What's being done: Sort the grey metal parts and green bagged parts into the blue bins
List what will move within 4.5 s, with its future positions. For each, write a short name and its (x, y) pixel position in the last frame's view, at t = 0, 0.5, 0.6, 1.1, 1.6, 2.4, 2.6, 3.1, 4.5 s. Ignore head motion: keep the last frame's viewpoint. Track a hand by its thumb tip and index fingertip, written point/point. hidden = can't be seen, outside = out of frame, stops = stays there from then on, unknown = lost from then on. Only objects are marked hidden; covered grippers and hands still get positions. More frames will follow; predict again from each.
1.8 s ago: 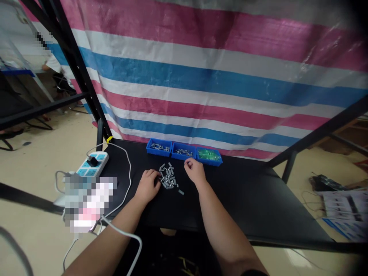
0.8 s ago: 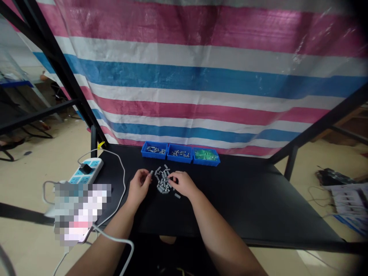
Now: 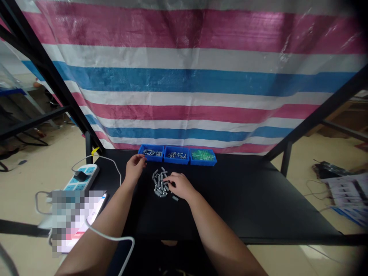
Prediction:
small dark screw: hidden hidden (165, 182) (176, 163) (181, 154) hidden hidden hidden hidden
silver metal bolt: hidden hidden hidden hidden (156, 173) (156, 173) (153, 169) (150, 148) hidden
left hand: (146, 158)/(145, 156) (154, 174)/(156, 172) (155, 176)/(157, 172) (155, 176)/(156, 172) (156, 174)/(156, 172) (156, 174)/(155, 172) (155, 171)/(153, 169) (153, 146)/(150, 146) (153, 171)/(153, 172)
right hand: (170, 184)/(163, 181) (166, 186)/(167, 181) (165, 186)/(165, 180) (178, 166)/(175, 164) (181, 154)/(182, 154) (179, 171)/(179, 172) (179, 174)/(179, 174) (176, 180)/(176, 181) (183, 170)/(183, 170)

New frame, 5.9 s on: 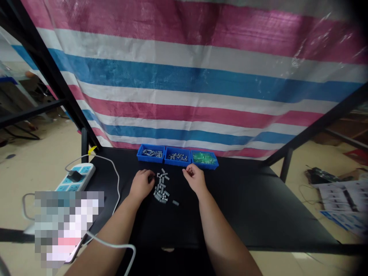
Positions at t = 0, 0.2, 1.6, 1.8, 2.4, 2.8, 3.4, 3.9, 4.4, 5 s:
small metal screw: hidden hidden hidden hidden hidden (163, 193) (183, 162) (187, 163) hidden hidden
silver metal bolt: hidden hidden hidden hidden hidden hidden hidden hidden (155, 188) (152, 174)
left hand: (153, 178)/(155, 176) (151, 171)/(152, 168) (153, 170)/(153, 170) (153, 171)/(154, 171) (154, 172)/(155, 171) (153, 173)/(155, 172) (154, 173)/(155, 172) (154, 174)/(156, 173) (150, 188)/(157, 184) (152, 175)/(153, 173)
right hand: (184, 170)/(187, 173) (178, 176)/(178, 174) (167, 193)/(165, 191) (166, 192)/(164, 190) (168, 193)/(168, 193) (164, 196)/(161, 192) (182, 162)/(182, 161) (186, 162)/(186, 165) (180, 179)/(180, 181) (163, 187)/(160, 185)

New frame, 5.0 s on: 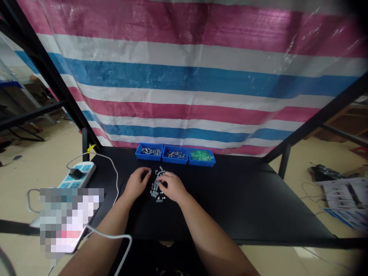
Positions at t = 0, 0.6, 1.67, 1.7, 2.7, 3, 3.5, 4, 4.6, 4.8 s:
silver metal bolt: (150, 172) (149, 149) hidden hidden hidden hidden hidden hidden hidden hidden
small dark screw: hidden (158, 183) (178, 168) (180, 165) hidden hidden hidden hidden hidden hidden
small dark screw: hidden hidden hidden hidden hidden hidden (165, 172) (159, 159) (158, 173) (172, 168)
left hand: (150, 173)/(151, 170) (149, 148)/(150, 147) (151, 175)/(154, 175) (151, 175)/(154, 175) (155, 175)/(156, 173) (153, 175)/(154, 174) (154, 175)/(156, 174) (153, 175)/(154, 174) (156, 174)/(156, 171) (153, 174)/(153, 170)
right hand: (161, 184)/(157, 182) (159, 184)/(156, 183) (179, 169)/(178, 169) (180, 167)/(179, 166) (179, 168)/(179, 169) (176, 172)/(176, 172) (166, 172)/(165, 172) (158, 160)/(157, 159) (160, 173)/(160, 171) (172, 168)/(172, 167)

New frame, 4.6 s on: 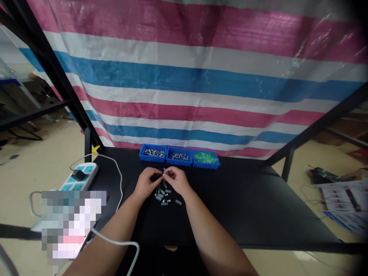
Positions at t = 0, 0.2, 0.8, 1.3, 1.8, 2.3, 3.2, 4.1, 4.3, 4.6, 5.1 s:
small dark screw: (163, 175) (176, 170) (186, 157) hidden hidden hidden hidden hidden hidden hidden hidden
small dark screw: hidden hidden hidden (160, 174) (164, 174) (176, 168) (177, 168) (180, 166) (186, 157) hidden hidden
left hand: (161, 177)/(161, 173) (157, 176)/(157, 172) (157, 176)/(158, 175) (160, 174)/(159, 174) (163, 176)/(162, 174) (161, 179)/(165, 175) (154, 168)/(157, 166) (158, 185)/(159, 180) (157, 185)/(159, 183) (157, 184)/(158, 183) (154, 181)/(154, 181)
right hand: (165, 175)/(165, 174) (177, 171)/(176, 170) (187, 156)/(189, 155) (175, 170)/(174, 169) (166, 174)/(166, 173) (176, 168)/(177, 170) (176, 168)/(176, 169) (180, 166)/(180, 165) (185, 158)/(186, 156) (184, 160)/(186, 157) (180, 168)/(179, 168)

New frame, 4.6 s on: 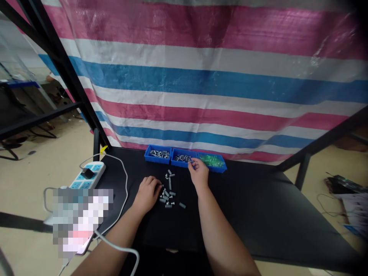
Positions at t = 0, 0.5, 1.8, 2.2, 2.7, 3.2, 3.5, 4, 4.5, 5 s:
silver metal bolt: (161, 186) (160, 181) (155, 164) hidden hidden hidden hidden hidden hidden hidden
small metal screw: hidden hidden hidden (167, 178) (183, 168) (191, 159) hidden hidden hidden hidden
silver metal bolt: hidden hidden hidden hidden hidden hidden (169, 177) (160, 174) (155, 159) (160, 155)
left hand: (161, 186)/(162, 185) (158, 183)/(158, 182) (156, 167)/(155, 165) (155, 183)/(156, 181) (165, 181)/(169, 177) (168, 182)/(171, 182) (167, 180)/(169, 181) (160, 175)/(160, 173) (158, 160)/(154, 158) (162, 160)/(162, 156)
right hand: (189, 162)/(191, 159) (184, 170)/(184, 170) (173, 179)/(170, 175) (167, 180)/(167, 178) (183, 169)/(182, 168) (191, 160)/(192, 158) (194, 162)/(193, 162) (196, 163)/(194, 164) (179, 174)/(177, 171) (168, 178)/(165, 173)

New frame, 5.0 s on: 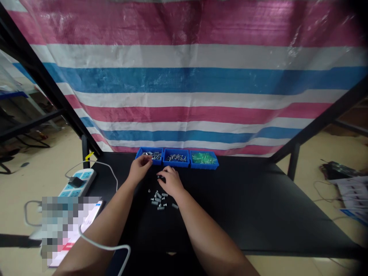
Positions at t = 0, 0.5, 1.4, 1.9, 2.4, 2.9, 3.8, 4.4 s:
silver metal bolt: hidden (159, 175) (155, 170) (156, 170) (153, 170) stops
small dark screw: hidden hidden hidden hidden (174, 168) (174, 170) (182, 161) hidden
left hand: (153, 161)/(153, 157) (160, 176)/(163, 175) (155, 172)/(154, 170) (155, 172)/(155, 170) (153, 169)/(153, 169) stops
right hand: (160, 179)/(157, 175) (161, 179)/(160, 178) (179, 160)/(179, 157) (179, 168)/(178, 168) (175, 177)/(174, 175) (174, 171)/(173, 169) (182, 163)/(183, 162) (178, 168)/(179, 169)

